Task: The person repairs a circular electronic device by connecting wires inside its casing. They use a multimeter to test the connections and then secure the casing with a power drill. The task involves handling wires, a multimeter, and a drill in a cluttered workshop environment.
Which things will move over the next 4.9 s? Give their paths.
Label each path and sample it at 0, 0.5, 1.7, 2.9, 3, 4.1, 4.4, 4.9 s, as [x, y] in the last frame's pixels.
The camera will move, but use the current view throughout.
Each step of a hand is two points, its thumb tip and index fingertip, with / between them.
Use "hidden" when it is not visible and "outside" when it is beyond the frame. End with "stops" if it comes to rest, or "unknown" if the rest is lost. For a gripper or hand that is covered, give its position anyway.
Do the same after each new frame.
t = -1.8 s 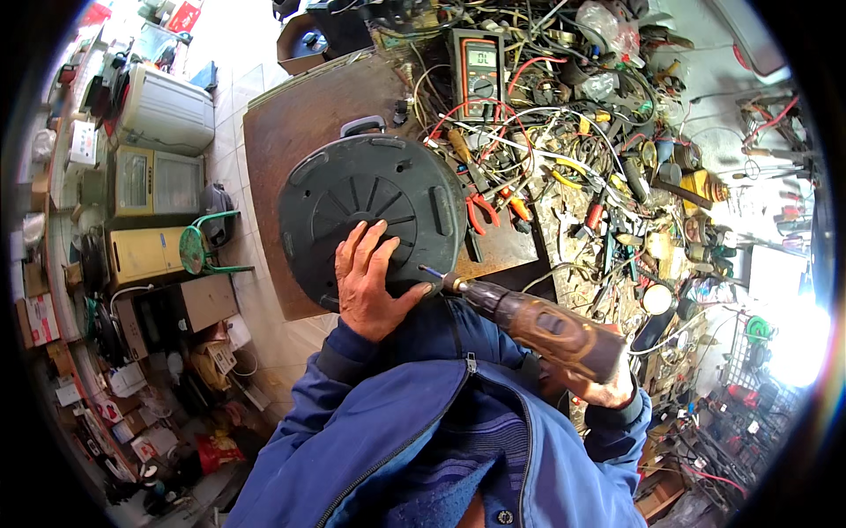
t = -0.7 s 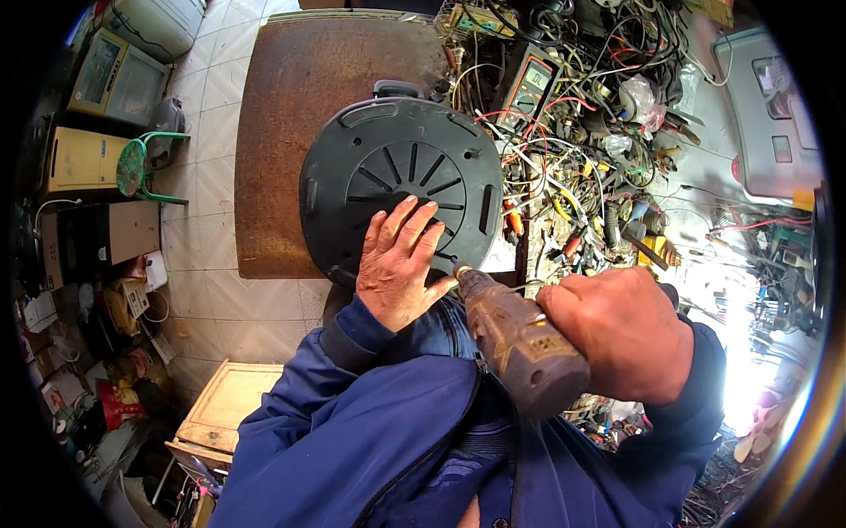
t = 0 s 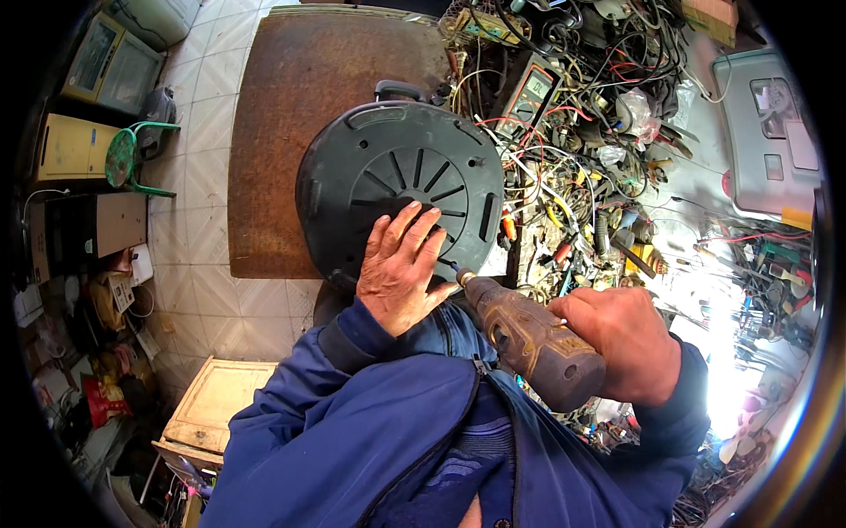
worn cordless power drill: [531, 342] [594, 345] [553, 355] [527, 359] [527, 360] [541, 354] [520, 366] [517, 363]
right hand: [550, 364]/[566, 326] [585, 373]/[589, 332] [552, 379]/[556, 350] [543, 381]/[558, 306] [540, 384]/[554, 308] [553, 370]/[557, 313] [548, 373]/[548, 329] [550, 358]/[556, 344]

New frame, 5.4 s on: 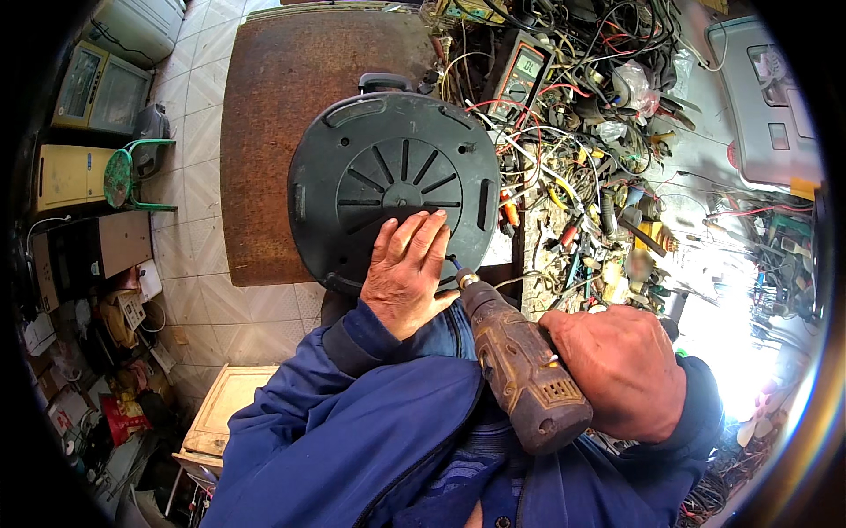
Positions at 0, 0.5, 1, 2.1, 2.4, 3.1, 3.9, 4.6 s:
worn cordless power drill: [522, 364] [524, 364] [529, 360] [536, 352] [532, 353] [537, 345] [531, 352] [537, 343]
right hand: [559, 359]/[561, 341] [556, 368]/[566, 345] [560, 363]/[571, 344] [557, 368]/[568, 329] [566, 351]/[564, 322] [563, 348]/[563, 307] [565, 355]/[547, 304] [561, 351]/[544, 288]

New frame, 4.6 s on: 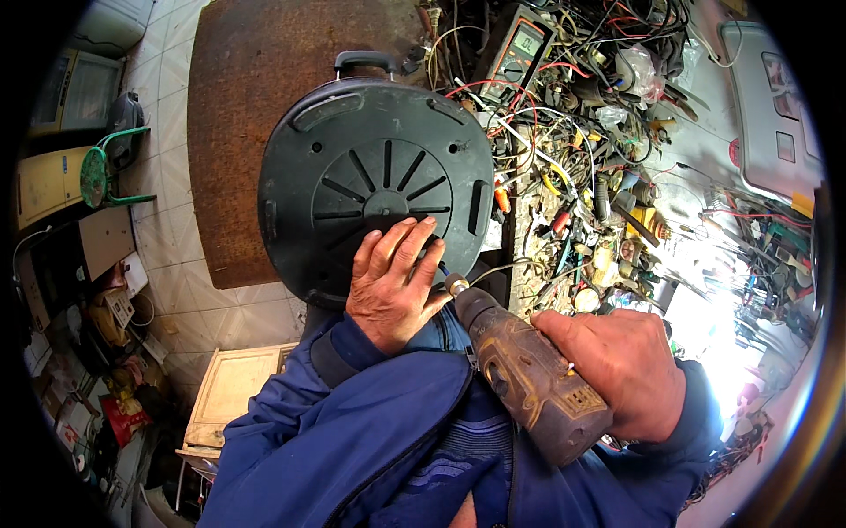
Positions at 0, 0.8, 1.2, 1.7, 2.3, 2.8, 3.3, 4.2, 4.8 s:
black electric wok with two handles: [377, 194] [375, 195] [372, 193] [372, 193] [372, 193] [371, 196] [370, 195] [342, 192] [282, 135]
worn cordless power drill: [530, 374] [540, 375] [586, 360] [588, 309] [563, 286] [577, 318] [577, 318] [577, 318] hidden
left hand: [442, 295]/[438, 248] [439, 294]/[437, 244] [432, 296]/[436, 243] [427, 293]/[430, 241] [249, 270]/[226, 244] [350, 284]/[348, 267] [371, 281]/[365, 259] [350, 333]/[343, 311] [296, 337]/[272, 341]
right hand: [554, 383]/[542, 322] [548, 387]/[552, 326] [578, 374]/[585, 325] [564, 320]/[580, 311] [544, 312]/[572, 291] [462, 252]/[474, 224] [460, 237]/[465, 233] [451, 188]/[465, 139] [412, 114]/[415, 66]

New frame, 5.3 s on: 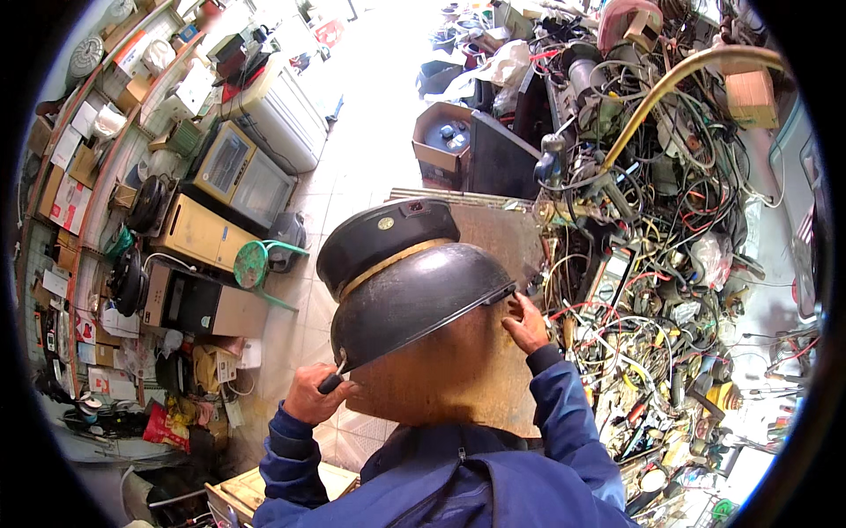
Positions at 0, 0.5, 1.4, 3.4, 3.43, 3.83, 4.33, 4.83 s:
black electric wok with two handles: [410, 285] [412, 268] [424, 277] [418, 303] [413, 305] [414, 305] [420, 301] [412, 295]
left hand: [358, 387]/[332, 388] [340, 348]/[319, 351] [358, 224]/[344, 232] [359, 439]/[357, 446] [367, 455]/[364, 462] [362, 452]/[361, 455] [330, 372]/[328, 360] [336, 319]/[323, 296]
right hand: [502, 321]/[514, 292] [504, 306]/[510, 304] [531, 315]/[536, 316] [497, 348]/[503, 343] [495, 348]/[501, 344] [510, 345]/[512, 343] [521, 344]/[525, 344] [512, 391]/[497, 397]

